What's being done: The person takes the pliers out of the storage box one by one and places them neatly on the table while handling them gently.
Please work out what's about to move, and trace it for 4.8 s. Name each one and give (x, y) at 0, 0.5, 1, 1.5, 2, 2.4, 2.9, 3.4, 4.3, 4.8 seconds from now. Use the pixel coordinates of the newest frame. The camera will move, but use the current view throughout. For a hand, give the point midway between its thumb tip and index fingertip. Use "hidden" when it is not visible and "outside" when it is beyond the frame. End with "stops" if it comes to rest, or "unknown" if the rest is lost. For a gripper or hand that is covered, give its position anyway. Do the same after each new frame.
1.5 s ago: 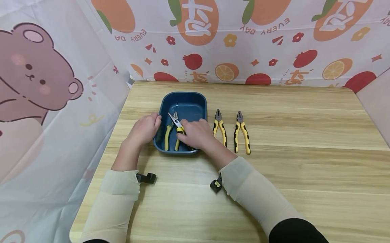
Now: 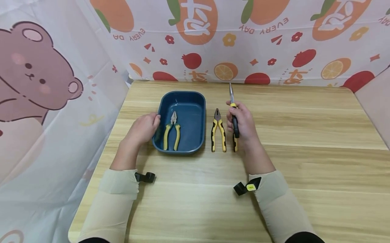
yellow and black needle-nose pliers: (233, 108) (262, 112) (263, 123) (259, 127) stops
right hand: (218, 105) (247, 109) (251, 124) (248, 128) (246, 130) (246, 129) (246, 129) (246, 129) (246, 129) (247, 123)

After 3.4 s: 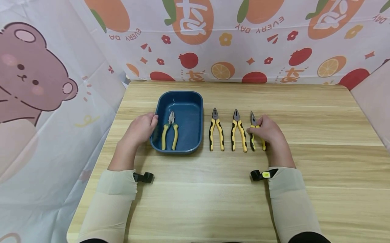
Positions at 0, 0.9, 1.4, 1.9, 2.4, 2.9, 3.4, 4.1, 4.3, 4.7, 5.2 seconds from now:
right hand: (244, 128) (244, 128) (245, 122) (195, 121) (156, 135) (150, 142) (154, 142) (156, 141) (160, 142) (161, 136) (160, 137)

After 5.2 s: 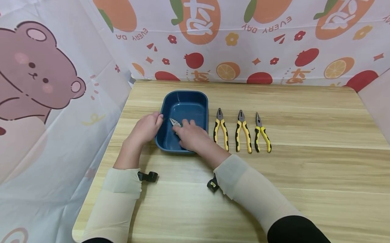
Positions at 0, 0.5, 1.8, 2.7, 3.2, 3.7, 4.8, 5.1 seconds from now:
yellow and green combination pliers: (182, 129) (177, 132) (178, 132) (177, 127) (178, 126) (179, 123) (195, 113) (217, 114)
right hand: (164, 136) (162, 136) (165, 132) (164, 127) (164, 124) (163, 122) (180, 111) (201, 110)

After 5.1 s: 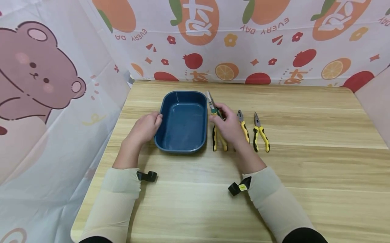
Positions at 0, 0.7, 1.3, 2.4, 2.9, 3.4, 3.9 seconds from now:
yellow and green combination pliers: (216, 114) (260, 111) (279, 119) (279, 127) stops
right hand: (200, 110) (244, 107) (266, 114) (267, 125) stops

